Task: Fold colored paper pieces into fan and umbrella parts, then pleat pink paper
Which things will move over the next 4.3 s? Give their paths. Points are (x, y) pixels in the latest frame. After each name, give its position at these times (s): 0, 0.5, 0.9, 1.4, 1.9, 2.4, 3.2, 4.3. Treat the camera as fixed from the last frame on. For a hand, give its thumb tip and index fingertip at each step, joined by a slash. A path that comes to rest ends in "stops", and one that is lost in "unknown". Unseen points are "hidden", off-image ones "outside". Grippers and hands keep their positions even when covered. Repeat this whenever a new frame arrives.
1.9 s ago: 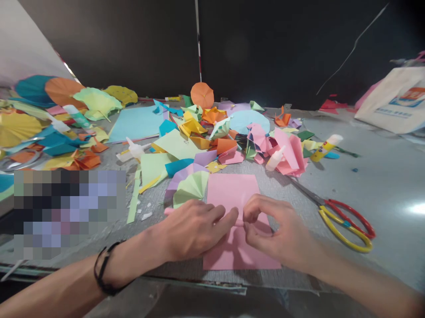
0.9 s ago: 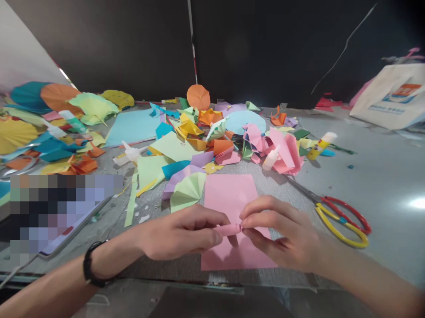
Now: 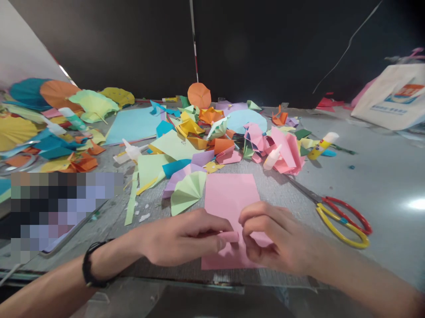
rolled pink paper tube: (224, 237) (224, 235) (226, 239) (228, 250) (227, 241) (229, 225) (231, 226) (233, 223)
left hand: (236, 243)/(230, 255) (231, 241)/(229, 255) (232, 249)/(230, 262) (231, 267)/(240, 283) (235, 251)/(227, 263) (227, 233)/(227, 238) (224, 234)/(239, 229) (226, 230)/(233, 232)

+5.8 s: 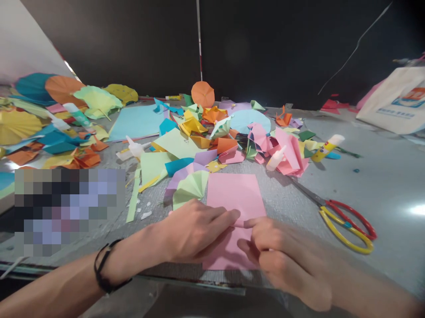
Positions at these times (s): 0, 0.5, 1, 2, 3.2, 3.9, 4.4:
rolled pink paper tube: (236, 224) (237, 225) (234, 234) (230, 235) (231, 228) (231, 211) (229, 214)
left hand: (226, 233)/(238, 225) (227, 233)/(238, 228) (234, 243)/(234, 249) (232, 242)/(233, 249) (229, 235)/(224, 239) (221, 219)/(230, 206) (228, 219)/(219, 225)
right hand: (268, 250)/(263, 279) (264, 238)/(262, 263) (272, 251)/(258, 270) (272, 244)/(266, 269) (255, 232)/(249, 236) (248, 212)/(251, 220) (251, 217)/(246, 214)

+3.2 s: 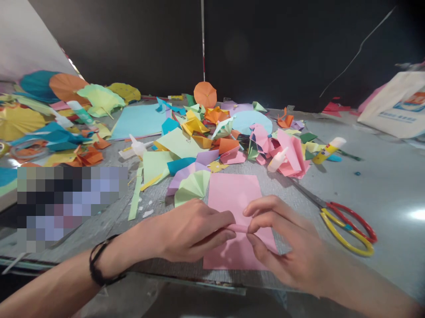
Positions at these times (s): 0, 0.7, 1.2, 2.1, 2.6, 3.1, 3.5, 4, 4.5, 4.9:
rolled pink paper tube: (232, 228) (232, 211) (230, 214) (230, 226) (228, 225) (232, 220) (232, 221) (231, 222) (233, 245) (234, 251)
left hand: (231, 235)/(226, 238) (223, 219)/(231, 206) (230, 219)/(221, 224) (232, 233)/(220, 242) (230, 233)/(220, 240) (217, 223)/(218, 225) (215, 226)/(217, 228) (224, 225)/(219, 227) (234, 252)/(216, 283) (242, 256)/(224, 309)
right hand: (257, 232)/(251, 236) (250, 212)/(253, 220) (253, 217)/(248, 214) (250, 230)/(242, 229) (249, 228)/(242, 230) (249, 221)/(247, 226) (255, 222)/(245, 216) (244, 225)/(237, 225) (258, 272)/(259, 298) (246, 287)/(258, 309)

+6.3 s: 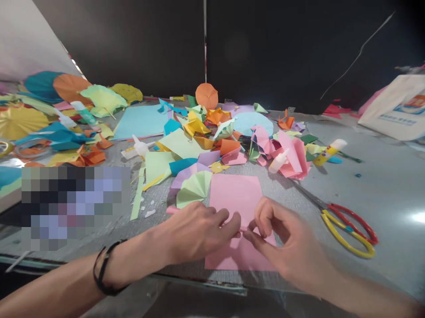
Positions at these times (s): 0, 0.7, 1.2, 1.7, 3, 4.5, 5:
left hand: (223, 230)/(226, 230) (237, 234)/(229, 238) (226, 232)/(232, 227) (238, 233)/(240, 230) (243, 231)/(235, 244) (230, 239)/(230, 243) (221, 229)/(243, 218)
right hand: (248, 228)/(270, 236) (258, 234)/(274, 256) (249, 229)/(275, 233) (265, 243)/(269, 256) (254, 276)/(272, 293) (270, 250)/(263, 275) (253, 228)/(281, 248)

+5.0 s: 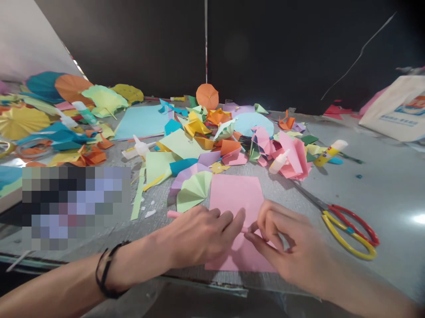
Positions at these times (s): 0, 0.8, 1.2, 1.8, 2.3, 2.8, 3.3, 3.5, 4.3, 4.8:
rolled pink paper tube: (242, 231) (240, 229) (239, 227) (239, 229) (239, 226) (238, 226) (233, 209) (198, 217) (219, 206) (214, 208)
left hand: (222, 230)/(243, 218) (233, 234)/(227, 242) (224, 235)/(227, 236) (220, 227)/(236, 221) (225, 229)/(230, 227) (227, 226)/(236, 225) (229, 211)/(234, 220) (210, 163)/(214, 181) (224, 163)/(231, 181) (223, 162)/(231, 183)
right hand: (254, 229)/(282, 249) (243, 279)/(267, 293) (251, 269)/(266, 286) (268, 229)/(288, 253) (262, 217)/(270, 232) (248, 228)/(241, 228) (245, 229)/(240, 223) (233, 244)/(221, 231) (211, 233)/(216, 242) (211, 238)/(215, 245)

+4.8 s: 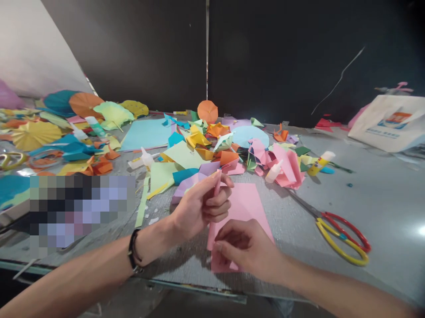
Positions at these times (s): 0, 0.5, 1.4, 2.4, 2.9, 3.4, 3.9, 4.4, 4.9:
rolled pink paper tube: (214, 212) (238, 212) (240, 234) (191, 212) (191, 206) (194, 204) (194, 205) (191, 207) (191, 208)
red and yellow scissors: (323, 220) (323, 220) (323, 220) (323, 222) (321, 259) (267, 268) (265, 223) stops
left hand: (222, 171)/(229, 190) (244, 214)/(239, 232) (237, 239)/(232, 248) (176, 178)/(172, 182) (180, 180)/(172, 185) (180, 179)/(174, 182) (179, 179)/(176, 181) (170, 177)/(172, 182) (165, 176)/(173, 182)
right hand: (211, 242)/(215, 251) (243, 225)/(242, 210) (250, 235)/(253, 230) (338, 240)/(338, 241) (313, 277)/(316, 271) (275, 288)/(270, 276) (247, 236)/(244, 236) (215, 232)/(211, 235) (215, 227)/(215, 234)

